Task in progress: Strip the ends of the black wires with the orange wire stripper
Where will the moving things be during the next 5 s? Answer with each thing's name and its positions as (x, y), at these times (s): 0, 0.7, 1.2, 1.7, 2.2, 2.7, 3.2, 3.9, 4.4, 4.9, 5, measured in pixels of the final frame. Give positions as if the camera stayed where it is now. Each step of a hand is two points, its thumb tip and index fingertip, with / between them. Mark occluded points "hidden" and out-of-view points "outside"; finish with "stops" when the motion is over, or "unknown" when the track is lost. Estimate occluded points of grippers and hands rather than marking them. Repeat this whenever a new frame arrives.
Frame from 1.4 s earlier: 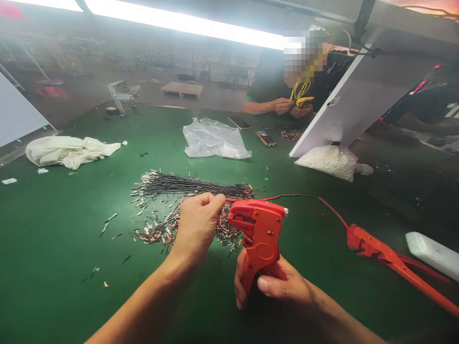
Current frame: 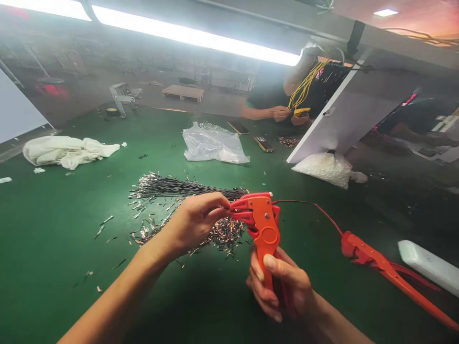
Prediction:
orange wire stripper: (268, 237) (264, 228) (261, 238) (267, 228) (282, 224) (289, 221) (280, 229) (274, 230) (267, 235) (266, 232) (264, 232)
black wire with metal terminal: hidden hidden hidden hidden hidden (241, 225) (224, 207) (204, 189) (202, 191) (208, 191) (212, 194)
left hand: (229, 212)/(231, 216) (222, 206)/(227, 208) (232, 209)/(231, 207) (225, 208)/(231, 208) (235, 225)/(240, 229) (238, 229)/(232, 237) (237, 211)/(219, 233) (217, 191)/(216, 197) (207, 185)/(211, 186) (212, 188)/(216, 193) (214, 191)/(220, 196)
right hand: (263, 259)/(258, 278) (264, 257)/(241, 258) (263, 282)/(236, 266) (268, 269)/(240, 251) (274, 256)/(247, 223) (281, 251)/(260, 226) (276, 265)/(250, 238) (274, 274)/(242, 249) (272, 282)/(239, 262) (271, 279)/(240, 261) (271, 278)/(240, 262)

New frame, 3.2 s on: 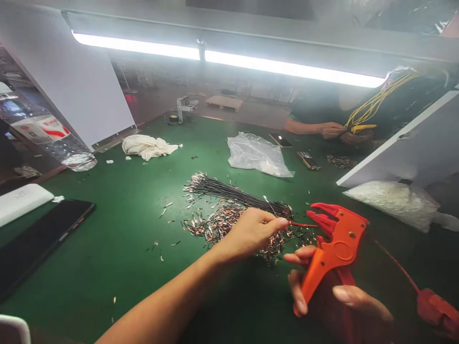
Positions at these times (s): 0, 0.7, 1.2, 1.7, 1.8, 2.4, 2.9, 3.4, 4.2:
orange wire stripper: (341, 252) (334, 252) (324, 255) (322, 252) (320, 251) (316, 253) (313, 254) (312, 253) (302, 253)
black wire with metal terminal: (276, 215) (260, 194) (258, 195) (263, 197) (266, 200) (265, 207) (262, 210) (259, 208) (261, 213)
left hand: (291, 222)/(268, 238) (274, 199)/(268, 204) (266, 191)/(265, 193) (268, 195)/(268, 200) (270, 198)/(272, 203) (263, 210)/(264, 221) (262, 210)/(263, 220) (259, 207)/(259, 220) (260, 213)/(258, 221)
right hand: (335, 290)/(302, 253) (332, 297)/(295, 261) (329, 306)/(291, 273) (328, 302)/(291, 272) (327, 301)/(291, 273) (325, 300)/(288, 275) (317, 295)/(285, 275) (316, 292)/(283, 275) (305, 291)/(278, 274)

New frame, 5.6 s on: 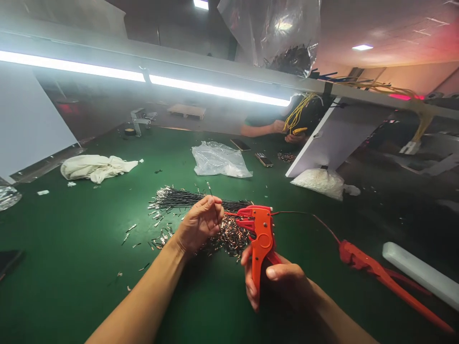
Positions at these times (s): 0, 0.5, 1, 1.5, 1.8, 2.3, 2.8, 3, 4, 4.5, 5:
black wire with metal terminal: (212, 203) (218, 206) (230, 215) (224, 213) (228, 227) (230, 222) (217, 215) (207, 211) (195, 212) (242, 236) (237, 230)
left hand: (216, 201)/(219, 206) (221, 202)/(221, 213) (232, 215)/(233, 221) (229, 220)/(229, 222) (231, 230)/(236, 227) (231, 230)/(235, 226) (219, 214)/(212, 217) (214, 212)/(208, 216) (205, 214)/(200, 222) (240, 243)/(247, 239) (228, 233)/(238, 231)
right hand: (267, 274)/(243, 264) (267, 274)/(243, 266) (269, 271)/(244, 265) (270, 268)/(245, 261) (270, 268)/(246, 261) (275, 270)/(250, 264) (273, 272)/(248, 266) (275, 273)/(249, 265) (275, 291)/(248, 277) (274, 283)/(248, 273) (271, 280)/(247, 272)

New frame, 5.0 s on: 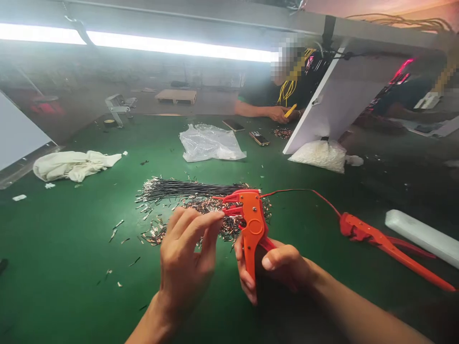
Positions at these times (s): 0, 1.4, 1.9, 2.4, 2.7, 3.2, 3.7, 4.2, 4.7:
orange wire stripper: (255, 227) (264, 211) (265, 225) (260, 231) stops
black wire with metal terminal: (222, 218) (242, 257) (214, 240) (219, 242) (220, 245) (214, 236) (211, 238) (220, 240) (222, 243)
left hand: (213, 222)/(223, 219) (242, 253)/(253, 249) (221, 239)/(226, 234) (225, 245)/(231, 241) (227, 248)/(234, 243) (220, 238)/(229, 236) (219, 240)/(226, 239) (224, 246)/(233, 241) (228, 244)/(237, 242)
right hand: (264, 265)/(238, 259) (271, 247)/(244, 221) (268, 270)/(247, 245) (264, 274)/(243, 256) (263, 263)/(245, 259) (261, 263)/(245, 258) (260, 262)/(239, 249) (259, 259)/(245, 257) (254, 249)/(251, 262)

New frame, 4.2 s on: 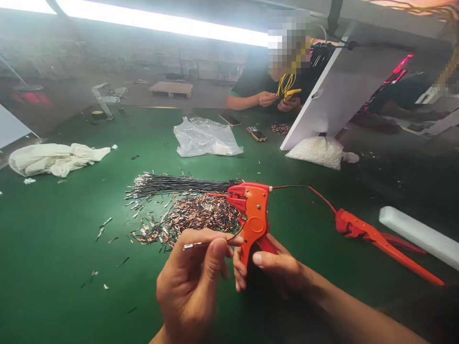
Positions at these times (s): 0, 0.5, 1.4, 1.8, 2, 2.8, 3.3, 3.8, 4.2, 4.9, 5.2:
orange wire stripper: (257, 226) (254, 227) (267, 207) (271, 203) (269, 204) (260, 207) (262, 206) (260, 207) (251, 212) (253, 228) (255, 229)
black wire with metal terminal: (212, 242) (215, 244) (215, 225) hidden hidden hidden hidden hidden hidden hidden hidden
left hand: (217, 248)/(227, 243) (221, 246)/(231, 244) (220, 217)/(218, 228) (213, 220)/(202, 214) (217, 231)/(228, 215) (219, 239)/(230, 241) (214, 232)/(222, 241) (202, 219)/(210, 214) (192, 212)/(198, 205) (189, 216)/(197, 209) (188, 220)/(200, 214)
right hand: (255, 260)/(240, 257) (250, 248)/(246, 261) (265, 236)/(239, 221) (268, 230)/(243, 219) (267, 230)/(242, 220) (261, 234)/(239, 223) (261, 233)/(237, 211) (256, 238)/(242, 227) (255, 232)/(237, 226) (259, 248)/(234, 242) (261, 253)/(234, 245)

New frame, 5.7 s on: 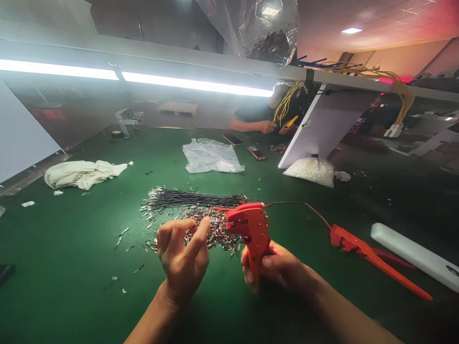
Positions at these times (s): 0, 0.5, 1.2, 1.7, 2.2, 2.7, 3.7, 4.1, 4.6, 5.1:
orange wire stripper: (257, 241) (255, 241) (259, 237) (258, 238) (257, 241) (258, 241) (261, 238) (257, 239) (272, 215) (265, 222)
left hand: (198, 228)/(212, 223) (197, 228)/(212, 225) (203, 227)/(216, 224) (213, 227)/(221, 223) (209, 224)/(220, 223) (202, 226)/(217, 225) (205, 226)/(218, 225) (209, 225)/(221, 224) (222, 235)/(234, 236) (234, 244)/(246, 238)
right hand: (262, 263)/(242, 263) (261, 264)/(241, 265) (262, 261)/(252, 268) (262, 250)/(256, 266) (260, 256)/(244, 268) (263, 257)/(247, 271) (264, 253)/(256, 270) (263, 252)/(248, 270) (257, 240)/(253, 230) (250, 245)/(249, 238)

